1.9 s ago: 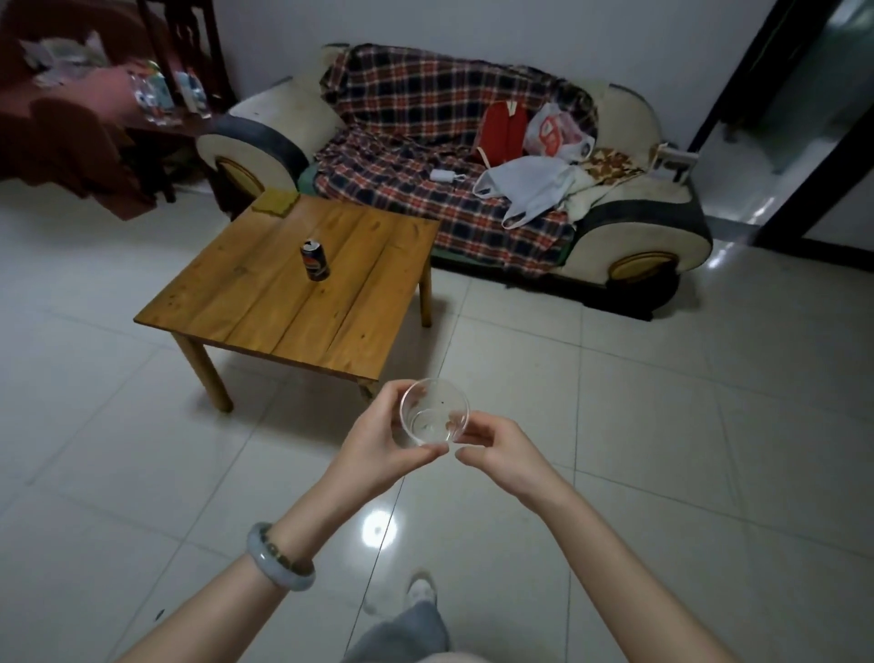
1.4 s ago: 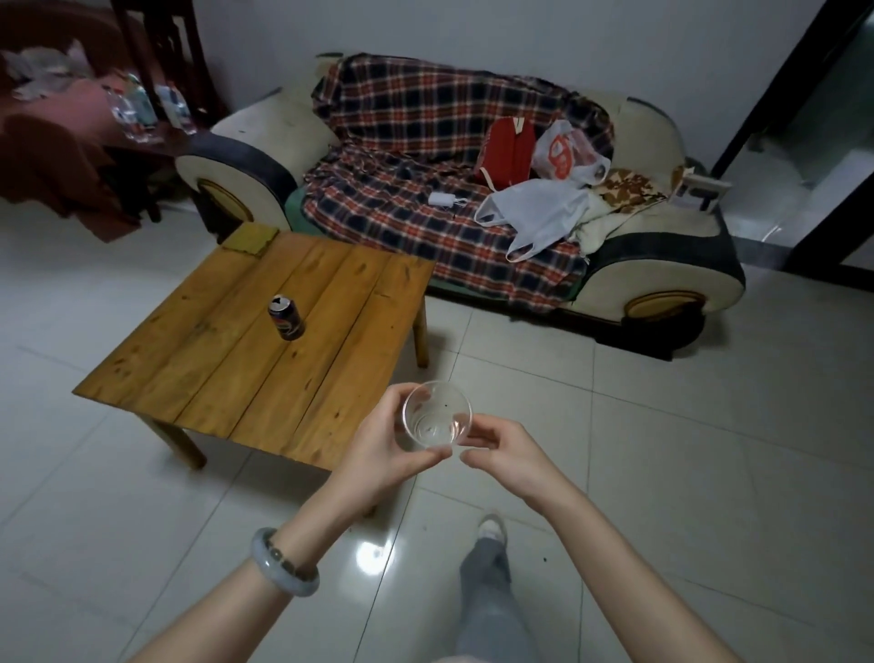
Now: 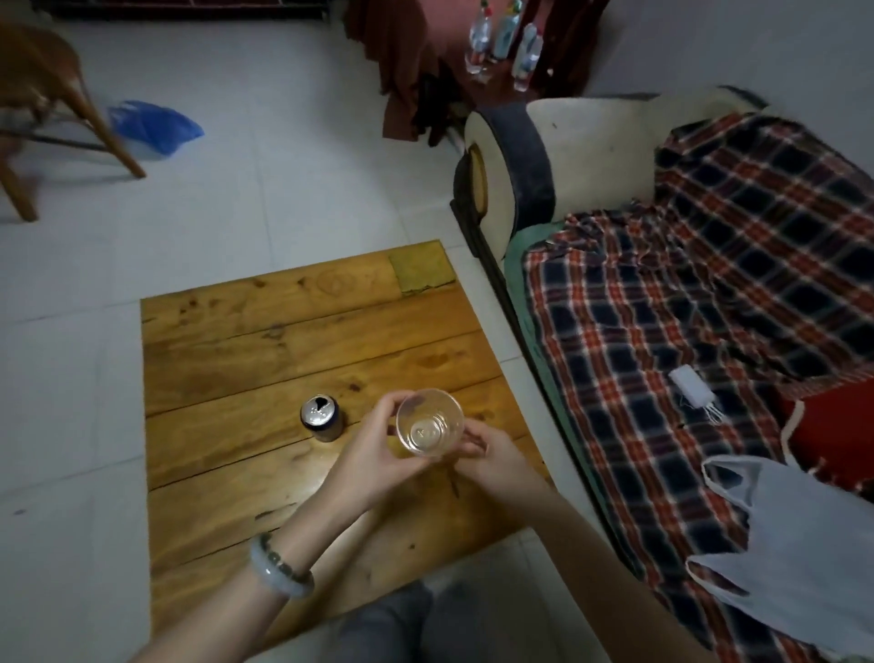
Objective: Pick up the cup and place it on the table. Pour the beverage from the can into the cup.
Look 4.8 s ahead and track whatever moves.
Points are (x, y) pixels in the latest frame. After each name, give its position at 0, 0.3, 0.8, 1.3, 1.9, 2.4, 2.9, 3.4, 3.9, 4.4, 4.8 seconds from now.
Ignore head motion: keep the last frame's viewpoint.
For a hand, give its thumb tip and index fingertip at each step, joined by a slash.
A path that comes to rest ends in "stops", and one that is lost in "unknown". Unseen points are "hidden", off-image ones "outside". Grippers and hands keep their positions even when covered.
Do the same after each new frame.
clear plastic cup: (429, 424) (408, 390) (403, 399) stops
blue Pepsi can: (322, 418) (322, 418) (322, 418) (322, 418) (322, 418) (322, 418) (322, 416) (317, 413) (317, 414) (357, 358) (438, 351)
left hand: (446, 458)/(425, 399) (423, 411)/(402, 363) (416, 411)/(394, 384) (411, 410)/(389, 383) (387, 445)/(373, 418) (307, 443)/(291, 419) (323, 454)/(303, 420) (333, 467)/(311, 430) (333, 469)/(306, 444) (351, 442)/(319, 421) (424, 422)/(408, 387)
right hand: (453, 467)/(439, 432) (421, 419)/(415, 398) (412, 411)/(405, 396) (411, 411)/(399, 403) (427, 387)/(409, 361) (346, 444)/(337, 404) (354, 436)/(334, 403) (318, 440)/(313, 396) (305, 436)/(311, 398) (343, 385)/(349, 342) (427, 376)/(429, 334)

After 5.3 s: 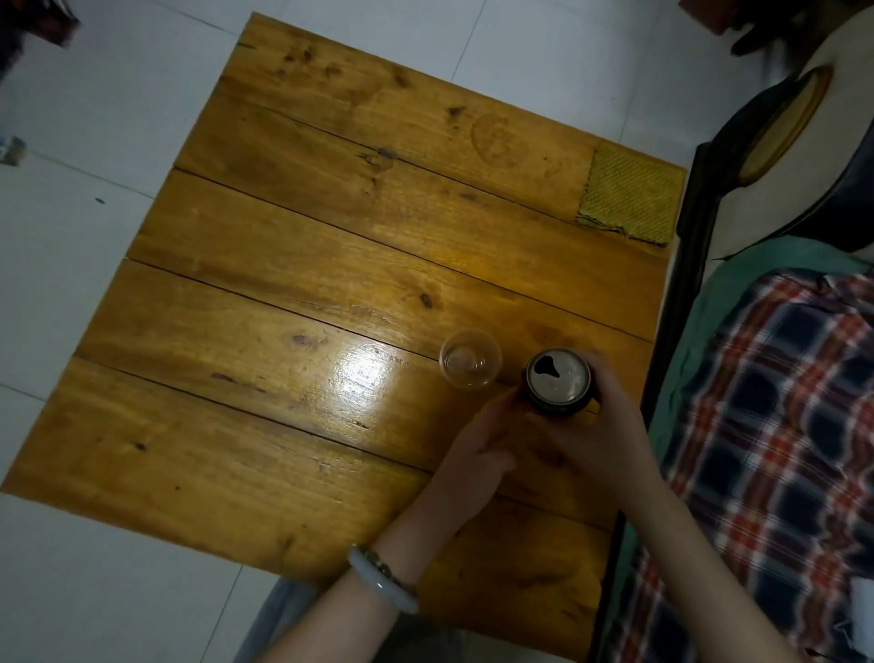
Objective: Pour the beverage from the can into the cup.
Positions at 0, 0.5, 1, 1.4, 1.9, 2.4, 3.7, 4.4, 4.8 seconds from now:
blue Pepsi can: (557, 384) (529, 385) (524, 385) (526, 388) (519, 388) (519, 387) (531, 397) (543, 390) (540, 385)
left hand: (512, 468)/(530, 394) (496, 476)/(517, 402) (500, 474)/(518, 406) (503, 478)/(522, 412) (498, 481)/(518, 420) (498, 481)/(521, 428) (511, 491)/(538, 428) (522, 486)/(549, 426) (521, 480)/(544, 419)
right hand: (525, 418)/(554, 355) (502, 418)/(523, 362) (503, 418)/(525, 356) (505, 421)/(529, 354) (501, 413)/(524, 350) (503, 411)/(525, 346) (509, 425)/(534, 362) (521, 423)/(548, 353) (518, 417)/(547, 343)

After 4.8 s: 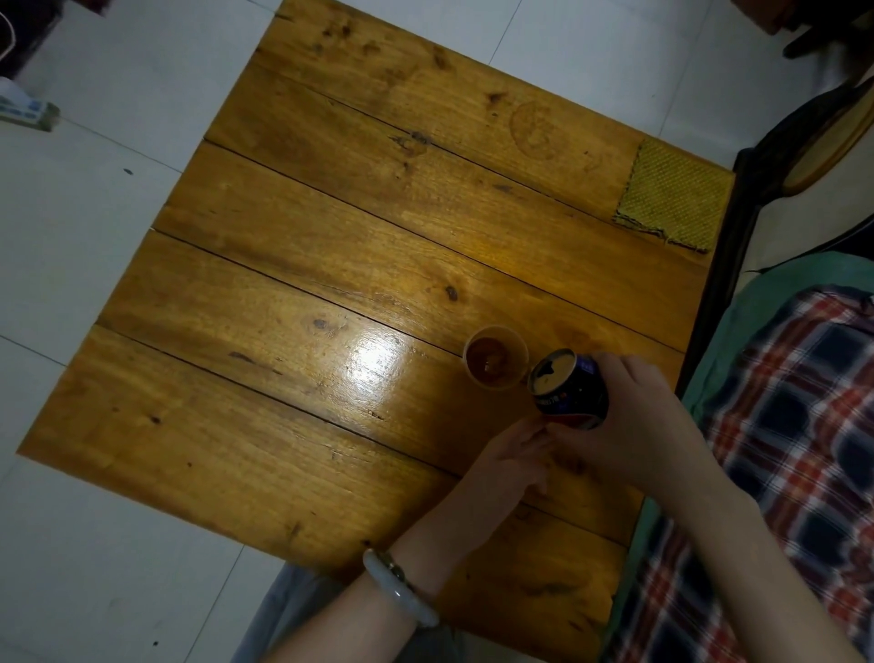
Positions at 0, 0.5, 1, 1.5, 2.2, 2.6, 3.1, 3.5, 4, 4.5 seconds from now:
blue Pepsi can: (569, 390) (562, 386) (556, 387) (557, 388) (555, 387) (553, 388) (555, 376) (517, 338) (384, 317) (383, 318)
left hand: (543, 488)/(571, 426) (538, 487)/(563, 423) (532, 482)/(557, 429) (533, 485)/(560, 426) (541, 487)/(565, 425) (538, 488)/(560, 425) (521, 474)/(545, 407) (440, 431)/(470, 341) (342, 375)/(358, 312) (346, 371)/(356, 312)
right hand: (544, 422)/(579, 347) (537, 420)/(569, 347) (533, 420)/(564, 348) (535, 421)/(562, 352) (533, 417)/(562, 349) (531, 419)/(561, 352) (525, 415)/(554, 346) (472, 370)/(517, 279) (352, 349)/(383, 288) (365, 350)/(390, 289)

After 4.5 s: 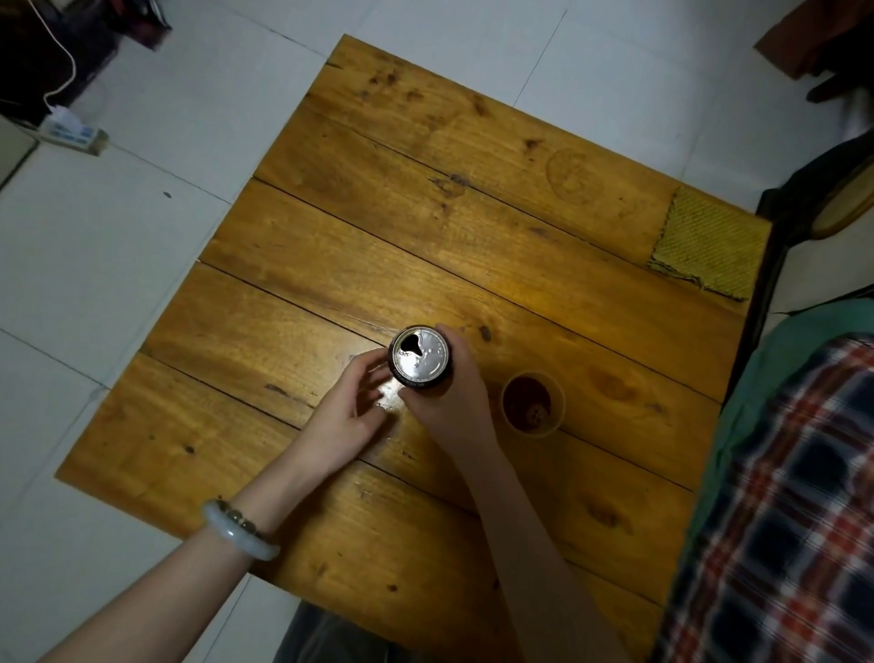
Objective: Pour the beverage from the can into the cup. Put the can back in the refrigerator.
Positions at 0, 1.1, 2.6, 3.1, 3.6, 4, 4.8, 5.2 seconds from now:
blue Pepsi can: (421, 360) (340, 401) hidden hidden hidden hidden hidden hidden
left hand: (383, 411)/(397, 354) (368, 459)/(324, 360) unknown
right hand: (403, 391)/(429, 331) (432, 466)/(405, 421) unknown

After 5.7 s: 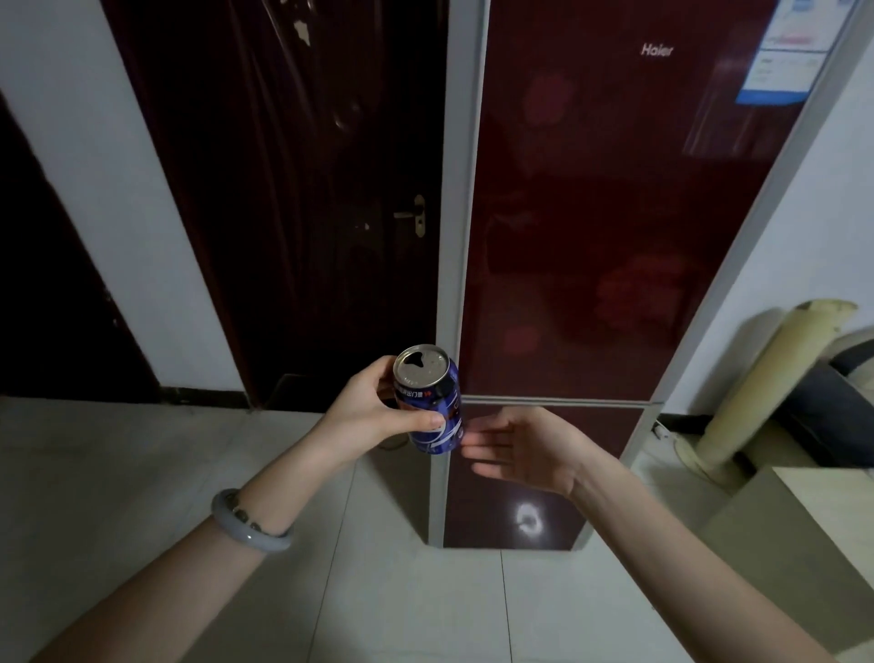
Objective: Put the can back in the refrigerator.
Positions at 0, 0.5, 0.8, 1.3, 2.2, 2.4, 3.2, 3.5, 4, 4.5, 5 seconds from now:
blue Pepsi can: (427, 399) (420, 312) (405, 280) (383, 272) (376, 273) (386, 279) (484, 320) (534, 357) (658, 426) (836, 398) outside
dark red refrigerator door: (608, 191) (608, 191) (608, 191) (598, 178) (610, 186) (616, 191) (647, 268) (737, 292) outside outside outside
left hand: (444, 425)/(426, 368) (434, 320)/(420, 290) (414, 282)/(406, 259) (388, 277)/(384, 250) (379, 279)/(379, 251) (388, 286)/(391, 257) (474, 335)/(501, 297) (521, 377)/(555, 330) (657, 457)/(689, 398) (850, 432)/outside outside
right hand: (485, 430)/(465, 431) (464, 338)/(447, 340) (447, 307)/(433, 305) (446, 256)/(439, 245) (451, 275)/(448, 276) (455, 291)/(455, 291) (547, 370)/(548, 374) (646, 430)/(640, 409) (854, 582)/outside outside outside

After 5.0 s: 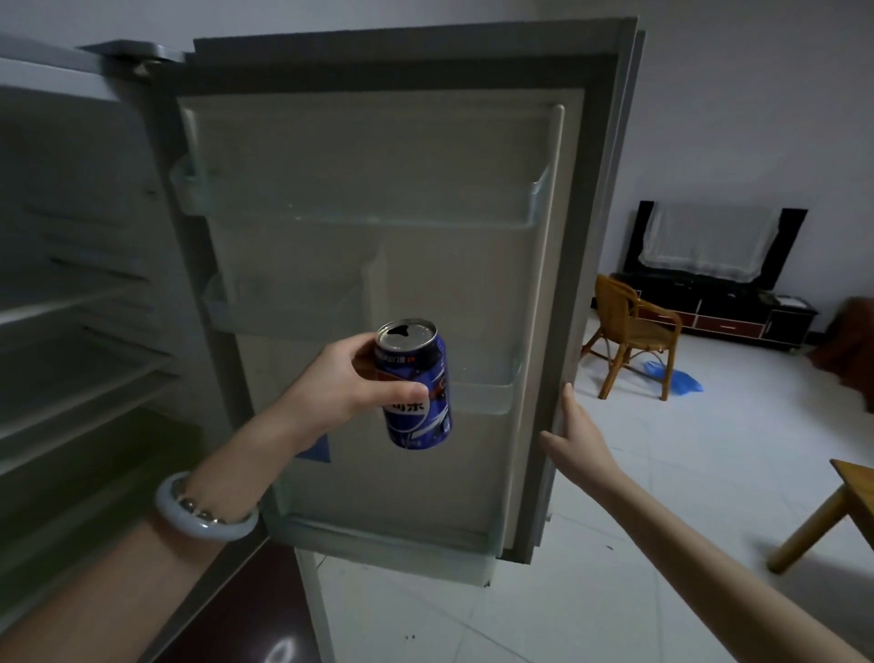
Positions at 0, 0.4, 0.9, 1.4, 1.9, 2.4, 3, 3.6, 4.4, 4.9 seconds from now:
blue Pepsi can: (414, 384) (439, 306) (440, 286) (442, 300) (438, 305) (433, 311) (433, 311) (433, 311) (433, 311) hidden
dark red refrigerator door: (396, 308) (389, 305) (385, 299) (385, 297) (384, 298) (384, 297) (382, 300) (390, 325) (290, 483) outside
left hand: (429, 402)/(421, 350) (447, 314)/(445, 287) (465, 287)/(437, 276) (472, 299)/(436, 293) (458, 300)/(408, 270) (507, 320)/(487, 268) (529, 390)/(526, 332) (486, 457)/(485, 411) outside outside
right hand: (539, 432)/(564, 380) (535, 403)/(550, 353) (524, 375)/(534, 335) (522, 373)/(532, 330) (525, 374)/(535, 331) (523, 376)/(537, 333) (535, 403)/(549, 348) (580, 471)/(570, 406) outside outside

